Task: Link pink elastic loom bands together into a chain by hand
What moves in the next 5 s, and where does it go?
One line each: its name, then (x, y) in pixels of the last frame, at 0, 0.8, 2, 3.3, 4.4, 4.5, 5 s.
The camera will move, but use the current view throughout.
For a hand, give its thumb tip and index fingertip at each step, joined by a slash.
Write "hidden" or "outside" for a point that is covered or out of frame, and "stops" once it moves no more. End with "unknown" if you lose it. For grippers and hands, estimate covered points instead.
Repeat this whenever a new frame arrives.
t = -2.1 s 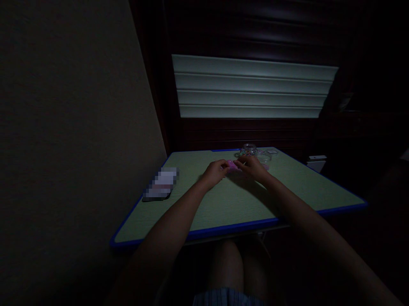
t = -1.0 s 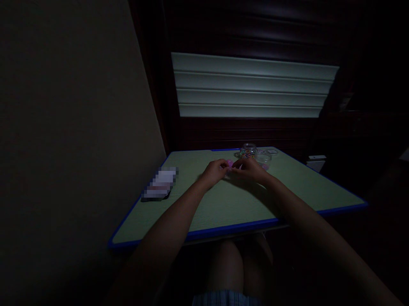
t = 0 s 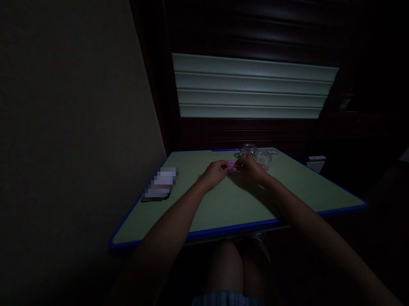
right hand: (235, 167)/(234, 169) (241, 164)/(240, 166) (267, 152)/(266, 152) (242, 179)/(241, 179) (239, 168)/(235, 169) stops

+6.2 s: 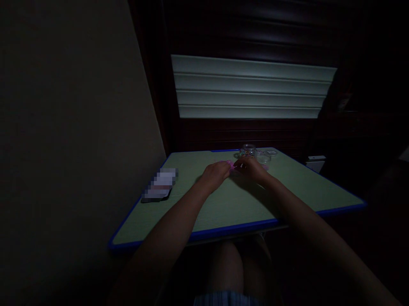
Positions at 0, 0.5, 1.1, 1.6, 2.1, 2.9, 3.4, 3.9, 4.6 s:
right hand: (238, 168)/(233, 167) (239, 167)/(235, 169) (237, 165)/(234, 166) (237, 166)/(234, 167) (237, 167)/(234, 168) (236, 159)/(237, 168) (234, 163)/(236, 170) stops

